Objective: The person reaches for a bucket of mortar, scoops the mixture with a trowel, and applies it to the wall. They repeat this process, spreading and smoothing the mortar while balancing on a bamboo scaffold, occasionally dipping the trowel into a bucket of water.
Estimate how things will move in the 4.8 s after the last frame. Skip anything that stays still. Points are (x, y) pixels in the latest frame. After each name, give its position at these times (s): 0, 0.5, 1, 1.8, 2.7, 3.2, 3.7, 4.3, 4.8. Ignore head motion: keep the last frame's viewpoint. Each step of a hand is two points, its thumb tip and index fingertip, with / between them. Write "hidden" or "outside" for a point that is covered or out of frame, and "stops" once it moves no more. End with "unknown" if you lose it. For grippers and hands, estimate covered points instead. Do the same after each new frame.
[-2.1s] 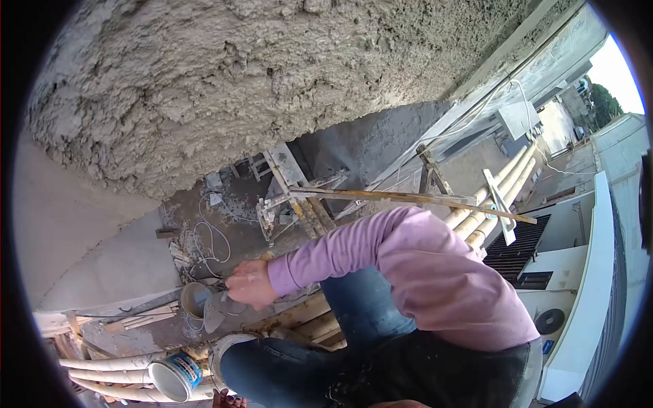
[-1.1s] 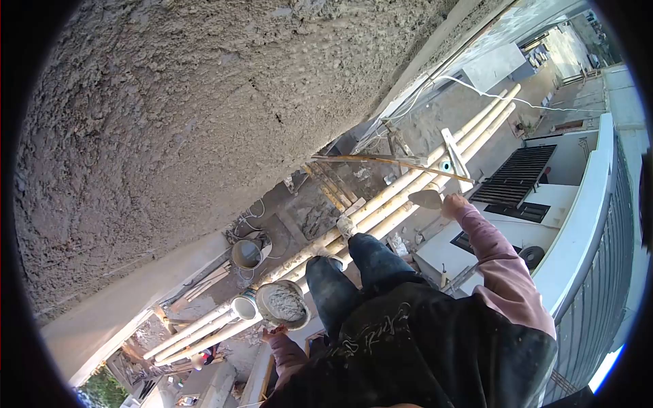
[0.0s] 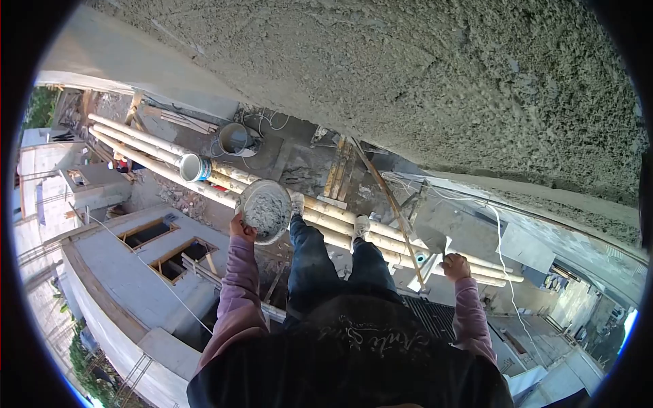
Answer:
round mortar bucket: (264, 211) (297, 210) (300, 210) (307, 212) (298, 215) (295, 216) (296, 214) (317, 215) (321, 219)
steel trowel with wooden handle: (437, 245) (385, 223) (311, 193) (323, 190) (409, 234) (414, 232) (430, 226) (362, 190) (352, 199)
left hand: (240, 210)/(239, 222) (289, 212)/(291, 217) (294, 221)/(293, 223) (293, 229)/(293, 227) (289, 232)/(285, 229) (288, 233)/(284, 231) (288, 232)/(284, 230) (305, 221)/(306, 217) (303, 235)/(305, 234)
right hand: (440, 263)/(445, 261) (396, 237)/(399, 233) (325, 202)/(324, 195) (338, 194)/(336, 188) (408, 247)/(411, 245) (415, 243)/(419, 244) (430, 239)/(435, 236) (378, 192)/(380, 187) (367, 203)/(366, 197)

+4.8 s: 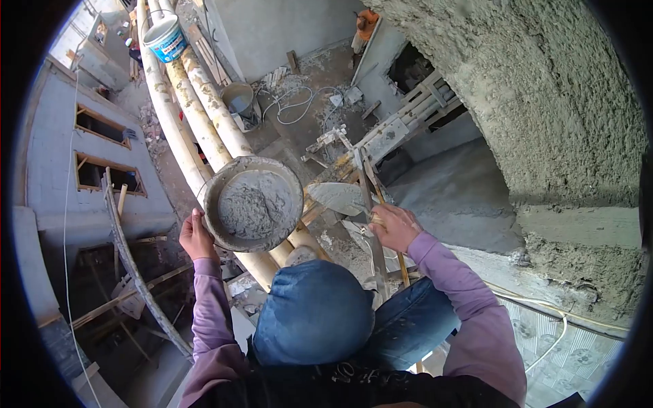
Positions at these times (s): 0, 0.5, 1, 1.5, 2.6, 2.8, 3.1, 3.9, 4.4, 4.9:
round mortar bucket: (253, 204) (257, 207) (259, 208) (265, 211) (270, 208) (266, 208) (267, 208) (273, 210) (264, 211) (266, 213)
steel trowel with wooden handle: (345, 201) (283, 171) (267, 209) (274, 225) (436, 140) (569, 91) (335, 175) (302, 204) (471, 184) (337, 185)
left hand: (196, 209)/(202, 211) (205, 209)/(210, 205) (215, 216)/(215, 208) (227, 217)/(225, 208) (224, 218)/(223, 209) (223, 220)/(221, 211) (229, 216)/(227, 207) (225, 220)/(224, 210) (212, 221)/(214, 212) (227, 224)/(224, 214)
right hand: (373, 226)/(376, 213) (313, 187)/(315, 178) (298, 229)/(301, 218) (294, 236)/(299, 229) (484, 154)/(479, 167) (585, 131)/(579, 147) (372, 193)/(378, 183) (335, 224)/(342, 214) (515, 201)/(509, 209) (371, 204)/(376, 196)

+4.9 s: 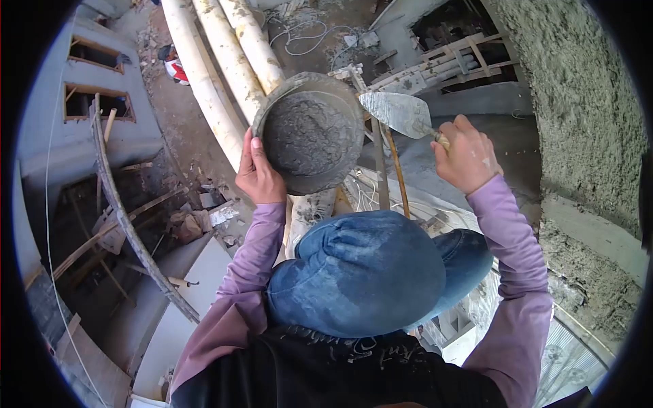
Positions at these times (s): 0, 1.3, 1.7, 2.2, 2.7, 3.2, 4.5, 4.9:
round mortar bucket: (307, 134) (299, 132) (319, 138) (312, 135) (282, 134) stops
steel trowel with wooden handle: (404, 117) (625, 197) (370, 127) (339, 144) (511, 228) (636, 231) (503, 203) (588, 214)
left hand: (255, 141)/(250, 129) (232, 139)/(233, 127) (258, 142)/(253, 129) (258, 143)/(253, 129) (214, 146)/(219, 135) (219, 147)/(223, 136) (217, 141)/(220, 132) (216, 139)/(219, 130)
right hand: (440, 148)/(446, 141) (619, 225)/(610, 232) (391, 157)/(395, 150) (368, 175)/(373, 166) (543, 274)/(553, 264) (633, 267)/(625, 270) (526, 253)/(537, 243) (593, 241)/(586, 249)

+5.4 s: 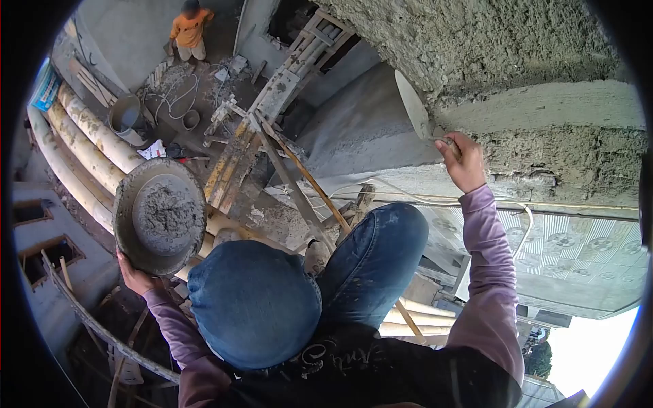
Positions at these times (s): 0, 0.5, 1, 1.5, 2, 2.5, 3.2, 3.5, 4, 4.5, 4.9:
round mortar bucket: (160, 216) (160, 216) (160, 217) (172, 211) (161, 214) (162, 214) (171, 208) (167, 208) (160, 214) (182, 205) (174, 206)
steel trowel with wooden handle: (417, 113) (481, 118) (425, 63) (186, 185) (165, 200) (490, 29) (194, 210) (175, 202) outside (209, 164) (193, 207)
left hand: (119, 256)/(121, 244) (119, 255)/(121, 244) (123, 253)/(122, 239) (143, 246)/(134, 233) (130, 246)/(125, 234) (124, 249)/(121, 237) (148, 227)/(138, 215) (132, 232)/(127, 221) (121, 248)/(117, 234) (139, 231)/(133, 218) (148, 222)/(139, 210)
right hand: (442, 146)/(449, 141) (490, 157)/(499, 155) (440, 121)/(442, 118) (210, 210)/(212, 202) (217, 208)/(217, 190) (506, 61)/(492, 75) (219, 215)/(222, 203) (217, 213)/(220, 197) outside (247, 184)/(245, 167) (221, 206)/(223, 196)

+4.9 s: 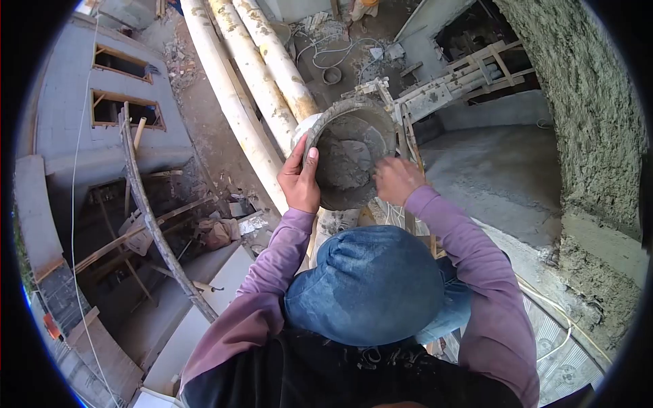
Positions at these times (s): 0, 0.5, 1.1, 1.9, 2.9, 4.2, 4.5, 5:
round mortar bucket: (347, 154) (343, 154) (312, 145) (344, 154) (332, 149) (307, 144) stops
steel trowel with wooden handle: (352, 163) (365, 159) (602, 227) (350, 155) (460, 182) (568, 208) (602, 247) (553, 306)
left hand: (312, 150)/(305, 134) (297, 147)/(291, 131) (251, 144)/(257, 130) (305, 172)/(294, 142) (281, 165)/(279, 134) (258, 158)/(256, 135) stops
right hand: (381, 180)/(386, 172) (393, 193)/(400, 181) (624, 266)/(615, 270) (387, 173)/(387, 162) (486, 228)/(496, 218) (567, 240)/(571, 240) (597, 281)/(598, 284) (570, 341)/(583, 324)

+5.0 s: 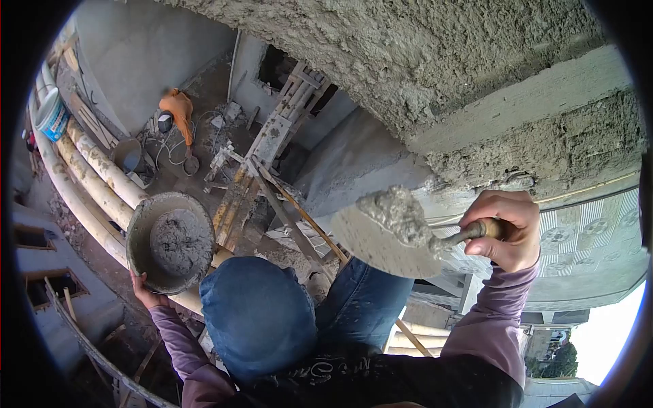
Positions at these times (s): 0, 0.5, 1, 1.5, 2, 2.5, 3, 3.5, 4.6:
round mortar bucket: (170, 243) (170, 241) (169, 243) (171, 239) (177, 237) (180, 236) (178, 236) (182, 229) (193, 157)
steel trowel with wooden handle: (403, 234) (458, 165) (403, 165) (321, 177) (192, 240) (183, 235) (187, 234) (190, 248) (222, 160)
left hand: (140, 275)/(135, 258) (151, 274)/(145, 268) (156, 280)/(145, 273) (161, 277)/(142, 265) (169, 269)/(147, 247) (169, 268)/(149, 244) (160, 265)/(144, 240) (159, 257)/(146, 231) (160, 204)/(145, 163)
right hand: (465, 243)/(470, 216) (480, 193)/(473, 201) (428, 188)/(421, 202) (356, 205)/(358, 193) (225, 238)/(217, 230) (214, 238)/(215, 231) (222, 227)/(217, 219) (213, 253)/(222, 256) (259, 185)/(261, 176)

